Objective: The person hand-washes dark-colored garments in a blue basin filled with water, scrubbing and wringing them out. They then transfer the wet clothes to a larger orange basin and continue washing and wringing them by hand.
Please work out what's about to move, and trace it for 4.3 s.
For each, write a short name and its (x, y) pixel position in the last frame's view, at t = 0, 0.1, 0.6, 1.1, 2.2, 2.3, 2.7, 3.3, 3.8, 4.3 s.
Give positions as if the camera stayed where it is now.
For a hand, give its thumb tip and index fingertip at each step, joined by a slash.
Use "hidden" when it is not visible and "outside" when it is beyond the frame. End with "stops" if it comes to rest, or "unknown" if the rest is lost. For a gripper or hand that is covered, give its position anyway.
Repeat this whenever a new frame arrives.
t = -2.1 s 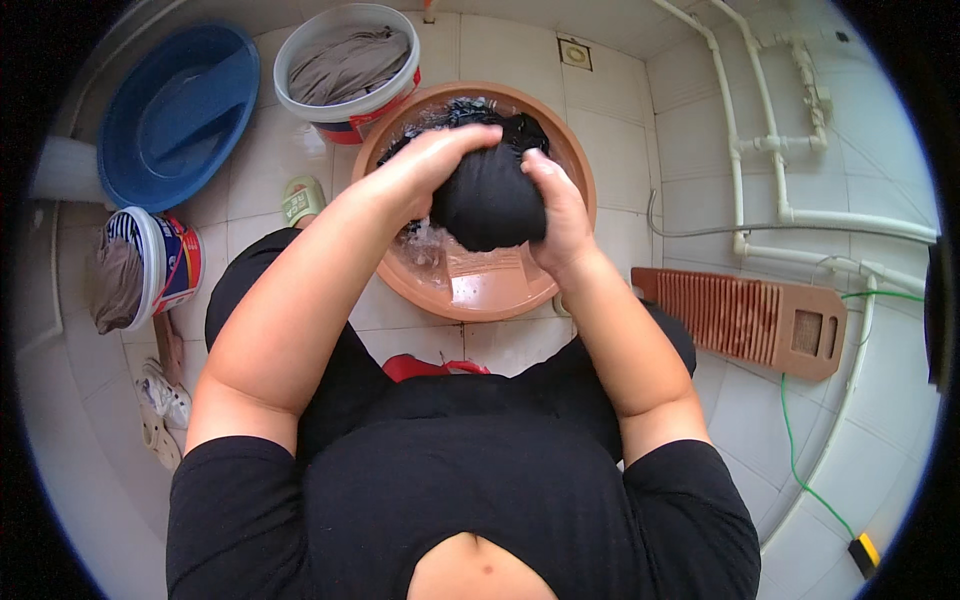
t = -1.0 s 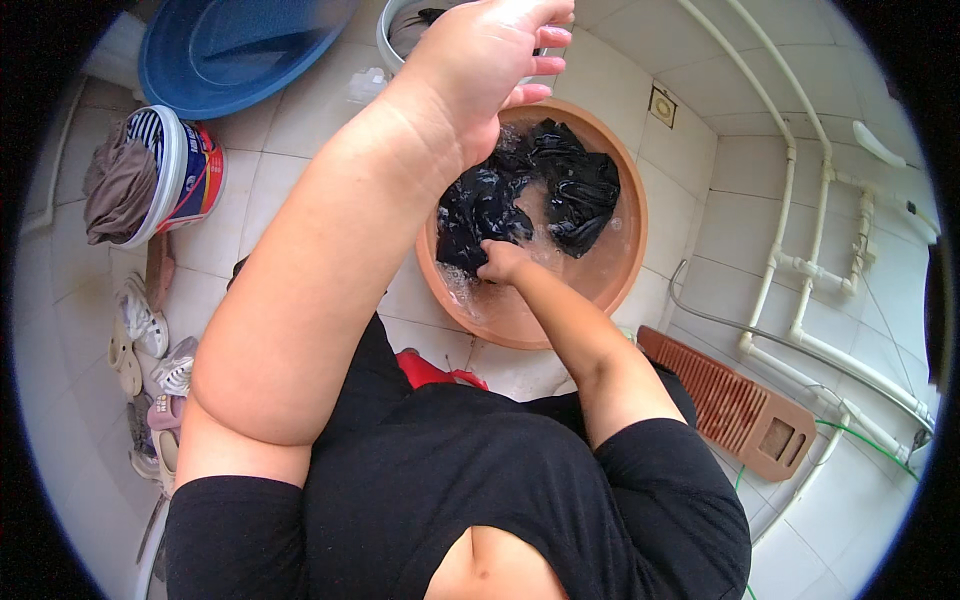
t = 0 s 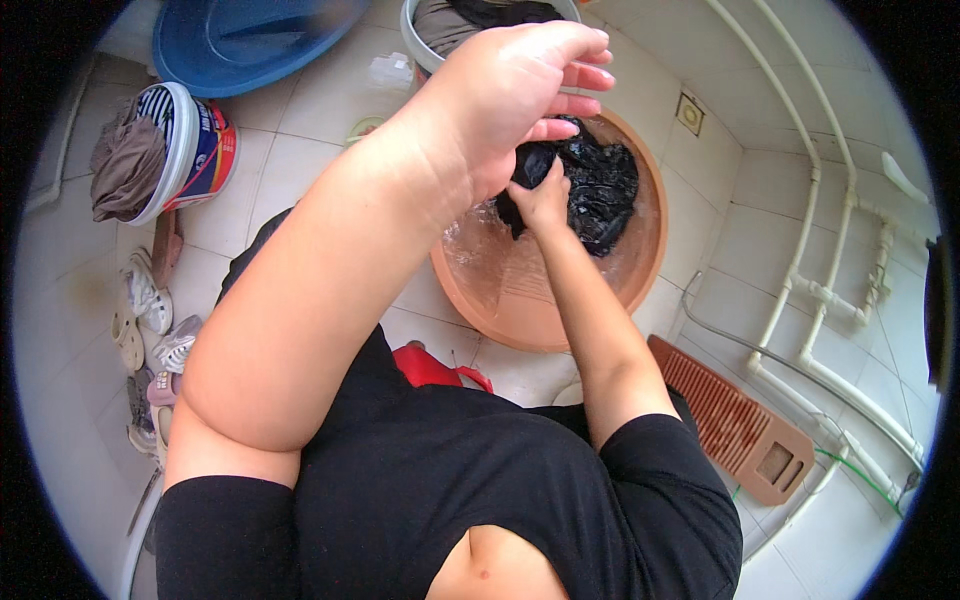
black garment with drawstring: (531, 177) (519, 174) (487, 225) (632, 187) (505, 226) (497, 230) (623, 238) (683, 224) (700, 221) (667, 240)
left hand: (596, 38)/(603, 64) (587, 39)/(596, 67) (587, 44)/(609, 74) (589, 21)/(605, 51) (602, 65)/(612, 87) (620, 86)/(620, 98) (521, 216)/(571, 144) (723, 254)/(745, 223) (721, 145)/(720, 177) (727, 250)/(726, 233)
right hand: (508, 187)/(558, 158) (490, 208)/(530, 172) (462, 275)/(473, 263) (714, 232)/(727, 183) (479, 284)/(477, 270) (483, 267)/(484, 250) (700, 304)/(710, 252) (702, 246)/(677, 218) (767, 267)/(730, 202) (738, 268)/(673, 212)

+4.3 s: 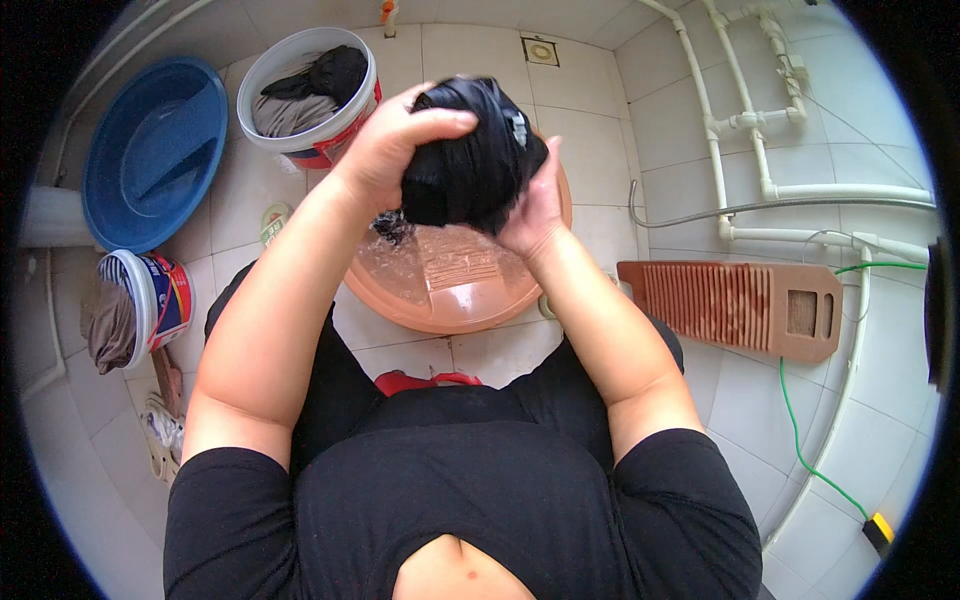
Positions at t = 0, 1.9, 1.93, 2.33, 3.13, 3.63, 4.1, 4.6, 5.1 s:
black garment with drawstring: (470, 154) outside outside (313, 88) stops
black garment with gray lining: (390, 226) (390, 226) (390, 226) (390, 226) (381, 195) (514, 105) (433, 152) (453, 151) (461, 147)
left hand: (470, 116)/(488, 107) (263, 79)/(287, 79) (264, 87)/(286, 86) (281, 88)/(304, 87) (345, 71)/(372, 72) (337, 67)/(365, 66) (345, 78)/(375, 78) (364, 84)/(394, 89) (376, 89)/(405, 94)
right hand: (569, 132)/(470, 130) outside outside (421, 95)/(431, 98) (472, 320)/(459, 314) (677, 8)/(670, 0) (528, 169)/(518, 145) (504, 265)/(507, 247) (482, 215)/(502, 193)

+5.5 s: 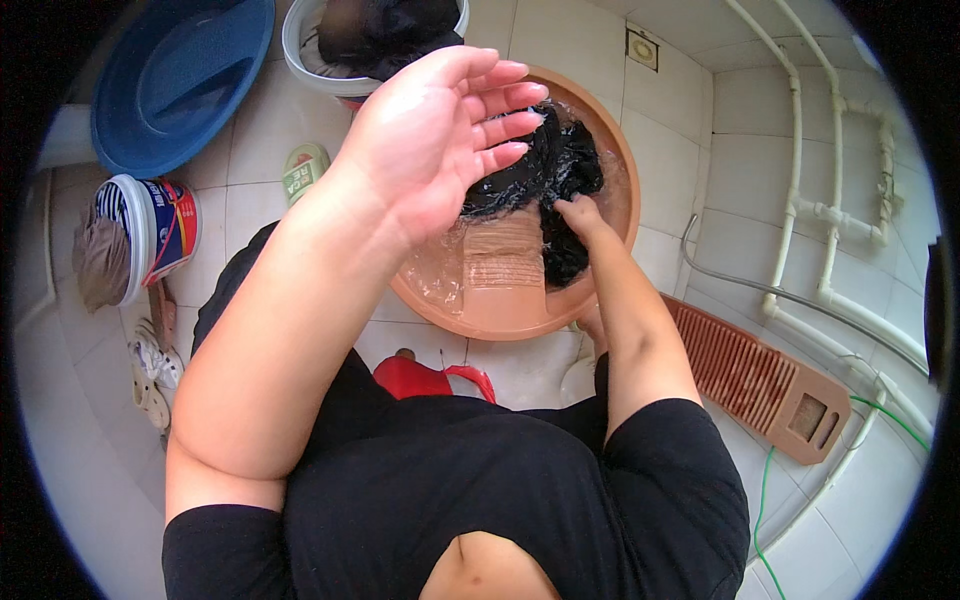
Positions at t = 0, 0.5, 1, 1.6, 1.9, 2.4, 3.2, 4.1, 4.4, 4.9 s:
black garment with gray lining: (549, 177) (728, 170) (581, 164) (556, 192) (564, 196) (860, 419) (670, 332) (572, 291) (562, 297) (561, 215)
left hand: (487, 55)/(527, 74) (467, 32)/(506, 48) (470, 40)/(508, 56) (524, 68)/(552, 92) (552, 75)/(563, 94) (564, 227)/(571, 90) (655, 331)/(698, 253) (559, 186)/(566, 197) (556, 207)/(557, 215) (512, 81)/(571, 107)
right hand: (561, 202)/(569, 204) (885, 199)/(870, 179) (644, 160)/(658, 154) (555, 270)/(557, 261) (623, 204)/(626, 208) unknown

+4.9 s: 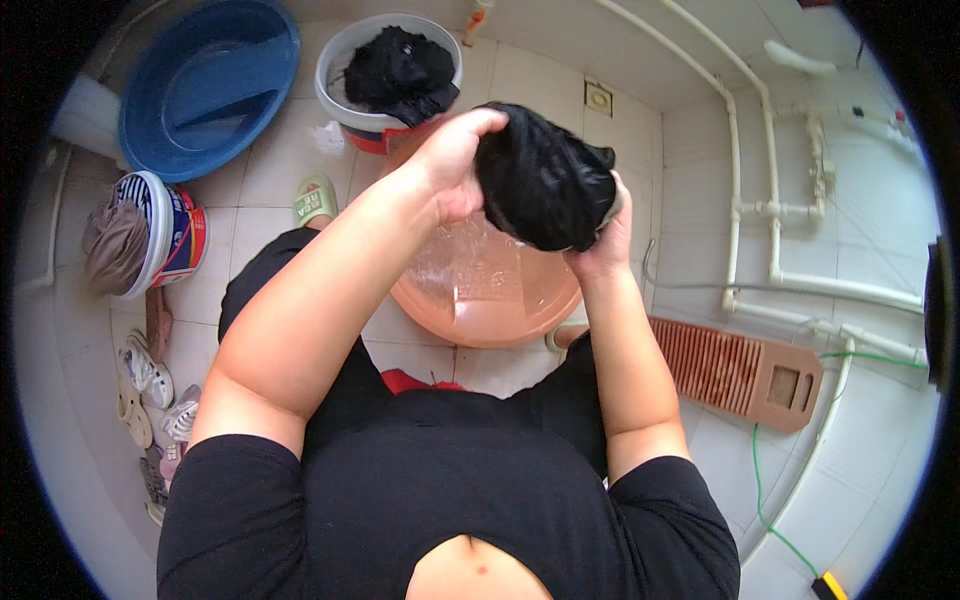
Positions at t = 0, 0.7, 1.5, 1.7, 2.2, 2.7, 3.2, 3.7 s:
black garment with gray lining: (543, 180) (373, 58) stops
orange wash basin: (489, 234) (489, 234) (511, 220) (540, 199) (536, 219) (555, 176) (562, 154) (553, 160)
left hand: (510, 111)/(544, 128) (314, 30)/(336, 29) (401, 35)/(432, 37) (418, 40)/(448, 43) (447, 57)/(470, 63) (457, 60)/(480, 68) (442, 47)/(467, 54) (439, 49)/(458, 57)
right hand: (618, 172)/(577, 150) (433, 163)/(451, 136) (504, 320)/(487, 298) (570, 294)/(554, 273) (552, 327)/(538, 313) (641, 181)/(632, 175) (620, 179)/(626, 181) (595, 161)/(601, 160)

